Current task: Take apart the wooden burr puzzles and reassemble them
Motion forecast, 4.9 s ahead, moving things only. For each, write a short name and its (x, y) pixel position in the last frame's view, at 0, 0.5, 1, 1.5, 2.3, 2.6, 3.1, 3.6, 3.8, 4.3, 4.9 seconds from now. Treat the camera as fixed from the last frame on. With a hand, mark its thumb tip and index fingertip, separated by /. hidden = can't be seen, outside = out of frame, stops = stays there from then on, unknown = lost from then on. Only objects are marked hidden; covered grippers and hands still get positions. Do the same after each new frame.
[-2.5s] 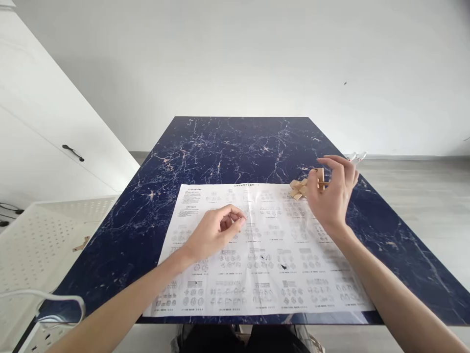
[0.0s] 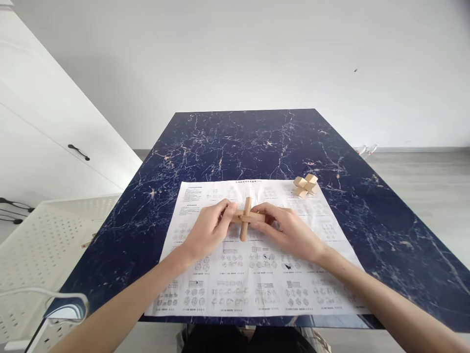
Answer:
flat wooden slotted piece marked 1: (245, 219) (244, 227) (247, 227) (251, 225) (257, 216) (260, 206) (248, 213) stops
flat wooden slotted piece marked 2: (248, 218) (240, 223) (240, 224) (241, 224) (243, 218) (231, 203) (244, 217) (241, 225) (238, 231) (235, 235) (235, 239)
flat wooden slotted piece marked 3: (239, 217) (236, 224) (242, 215) (238, 221) (235, 208) (221, 198) (236, 214) (235, 219) stops
left hand: (238, 203)/(234, 222) (256, 249)/(251, 203) (255, 248)/(251, 203) (261, 253)/(251, 201) (251, 223)/(247, 216) (242, 205)/(239, 205) (242, 204)/(248, 225) (245, 207)/(241, 227) (245, 208)/(238, 227) (241, 204)/(236, 225) (240, 207)/(238, 227)
right hand: (251, 221)/(248, 219) (252, 217)/(249, 220) (251, 216)/(253, 222) (253, 215)/(253, 227) (253, 236)/(252, 197) (253, 222)/(263, 187) (254, 228)/(248, 212) (257, 227)/(247, 225) (256, 233)/(243, 230) (256, 237)/(242, 234) (257, 240)/(245, 240)

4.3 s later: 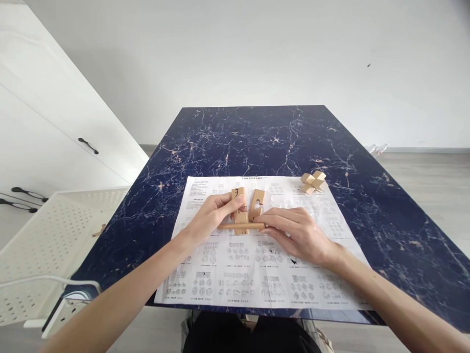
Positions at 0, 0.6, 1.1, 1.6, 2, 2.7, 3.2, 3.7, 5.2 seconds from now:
flat wooden slotted piece marked 1: (256, 205) (256, 205) (256, 205) (256, 205) (256, 205) (256, 205) (256, 205) (239, 213) (196, 191)
flat wooden slotted piece marked 2: (242, 227) (241, 230) (241, 232) (242, 232) (240, 236) (274, 210) (268, 212) (248, 213) (201, 183)
flat wooden slotted piece marked 3: (240, 211) (241, 213) (239, 209) (240, 208) (239, 210) (235, 205) (241, 208) hidden (191, 201)
left hand: (248, 196)/(243, 218) (248, 199)/(244, 220) (245, 197)/(242, 218) (245, 194)/(241, 215) (249, 199)/(242, 220) (239, 195)/(229, 211) (240, 200)/(238, 193) (261, 229)/(254, 200) (244, 221)/(250, 228)
right hand: (263, 229)/(249, 225) (264, 232)/(252, 232) (264, 235)/(253, 234) (264, 234)/(254, 232) (261, 237)/(253, 235) (287, 191)/(295, 209) (276, 197)/(273, 196) (266, 216)/(252, 204) (267, 213)/(258, 214)

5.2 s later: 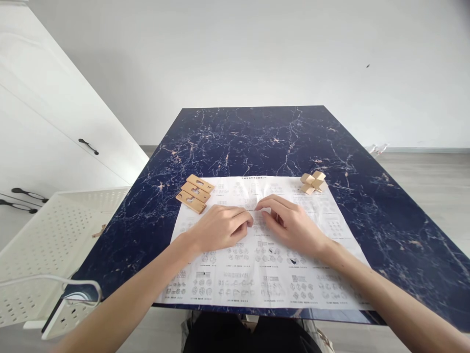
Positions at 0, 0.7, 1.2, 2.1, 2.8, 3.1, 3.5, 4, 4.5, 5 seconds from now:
pale notched wooden block: (313, 182) hidden hidden (267, 191) (253, 204) (253, 203) (252, 212) (251, 207) (252, 209) (257, 212)
pale notched wooden block: (309, 180) hidden hidden (264, 192) (248, 206) (247, 206) (249, 207) (246, 203) (246, 204) (250, 208)
pale notched wooden block with marking: (316, 181) (316, 181) (321, 174) (276, 193) (265, 204) (268, 202) (264, 208) (264, 205) (262, 207) (267, 211)
left hand: (244, 221)/(250, 228) (243, 221)/(249, 227) (244, 220)/(249, 227) (250, 213)/(246, 203) (262, 227)/(254, 191) (262, 226)/(256, 189) (263, 233)/(261, 195) (258, 230)/(259, 189) (258, 231)/(258, 193) (260, 242)/(267, 195)
right hand: (266, 213)/(258, 214) (282, 194)/(285, 178) (285, 193)/(292, 179) (282, 193)/(283, 200) (273, 206)/(272, 196) (265, 213)/(264, 202) (264, 217)/(258, 208) (261, 215)/(259, 225) (260, 214)/(266, 231) (266, 212)/(278, 235)

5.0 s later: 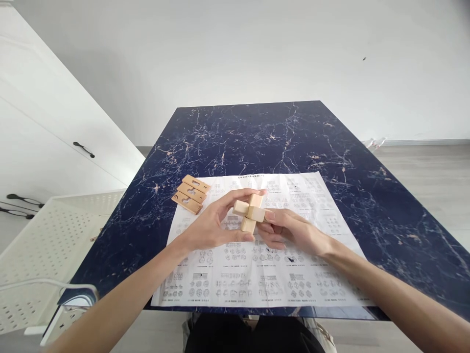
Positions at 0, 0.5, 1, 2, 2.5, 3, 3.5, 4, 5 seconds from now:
pale notched wooden block: (251, 213) (253, 213) (251, 208) (251, 209) (251, 206) (248, 215) (245, 215) (233, 201) (225, 197)
pale notched wooden block: (245, 209) (243, 209) (242, 202) (242, 203) (247, 207) (244, 213) (243, 212) (266, 188) (244, 214)
pale notched wooden block with marking: (258, 214) (261, 215) (260, 209) (259, 206) (259, 201) (254, 209) (253, 209) (276, 185) (252, 212)
left hand: (255, 243)/(261, 194) (254, 239)/(259, 195) (252, 232)/(261, 205) (251, 220)/(260, 206) (262, 239)/(249, 180) (261, 230)/(256, 200) (259, 227)/(254, 200) (245, 212)/(232, 188) (256, 224)/(256, 207)
right hand: (261, 212)/(274, 235) (259, 216)/(273, 235) (263, 207)/(274, 240) (262, 212)/(260, 206) (263, 202)/(264, 207) (255, 205)/(261, 215) (256, 204)/(260, 215) (280, 181)/(280, 196) (255, 204)/(262, 216)

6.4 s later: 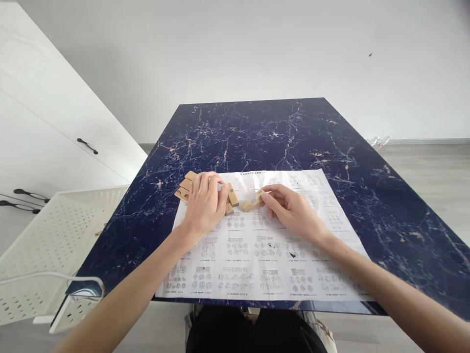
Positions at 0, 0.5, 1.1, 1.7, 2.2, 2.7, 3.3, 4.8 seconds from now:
pale notched wooden block: (232, 195) (234, 199) (230, 204) hidden hidden (195, 199) stops
pale notched wooden block: (227, 205) (229, 209) hidden hidden hidden (186, 206) stops
pale notched wooden block with marking: (253, 202) (244, 195) (236, 200) (224, 194) (214, 190) (206, 192) stops
left hand: (226, 187)/(226, 187) (254, 218)/(243, 182) (250, 211)/(242, 185) (218, 193)/(227, 189) (220, 190)/(221, 183) (235, 206)/(242, 216) (235, 216)/(237, 229) (236, 214)/(236, 230)
right hand: (262, 194)/(260, 195) (260, 206)/(254, 191) (258, 211)/(250, 200) (260, 211)/(252, 202) (260, 210)/(252, 204) (261, 203)/(256, 205) (272, 189)/(270, 192) (270, 194)/(265, 199)

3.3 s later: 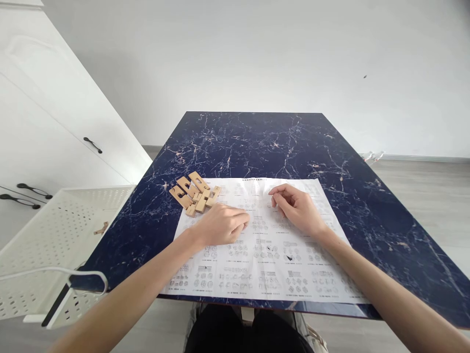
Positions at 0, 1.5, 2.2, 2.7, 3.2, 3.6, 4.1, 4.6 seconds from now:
flat wooden slotted piece marked 2: (199, 183) (199, 183) (202, 184) (197, 183) (189, 179) (187, 178) (190, 179) (199, 168)
flat wooden slotted piece marked 3: (180, 196) (180, 196) (186, 201) (185, 201) (182, 195) (182, 195) (183, 194) (192, 187)
left hand: (238, 218)/(239, 231) (239, 217)/(238, 232) (197, 177)/(204, 179) (191, 174)/(193, 183) (182, 170)/(183, 183) (181, 169)/(180, 184) (184, 170)/(178, 186) (185, 157)/(187, 177)
right hand: (273, 195)/(271, 198) (270, 200)/(266, 204) (269, 201)/(264, 205) stops

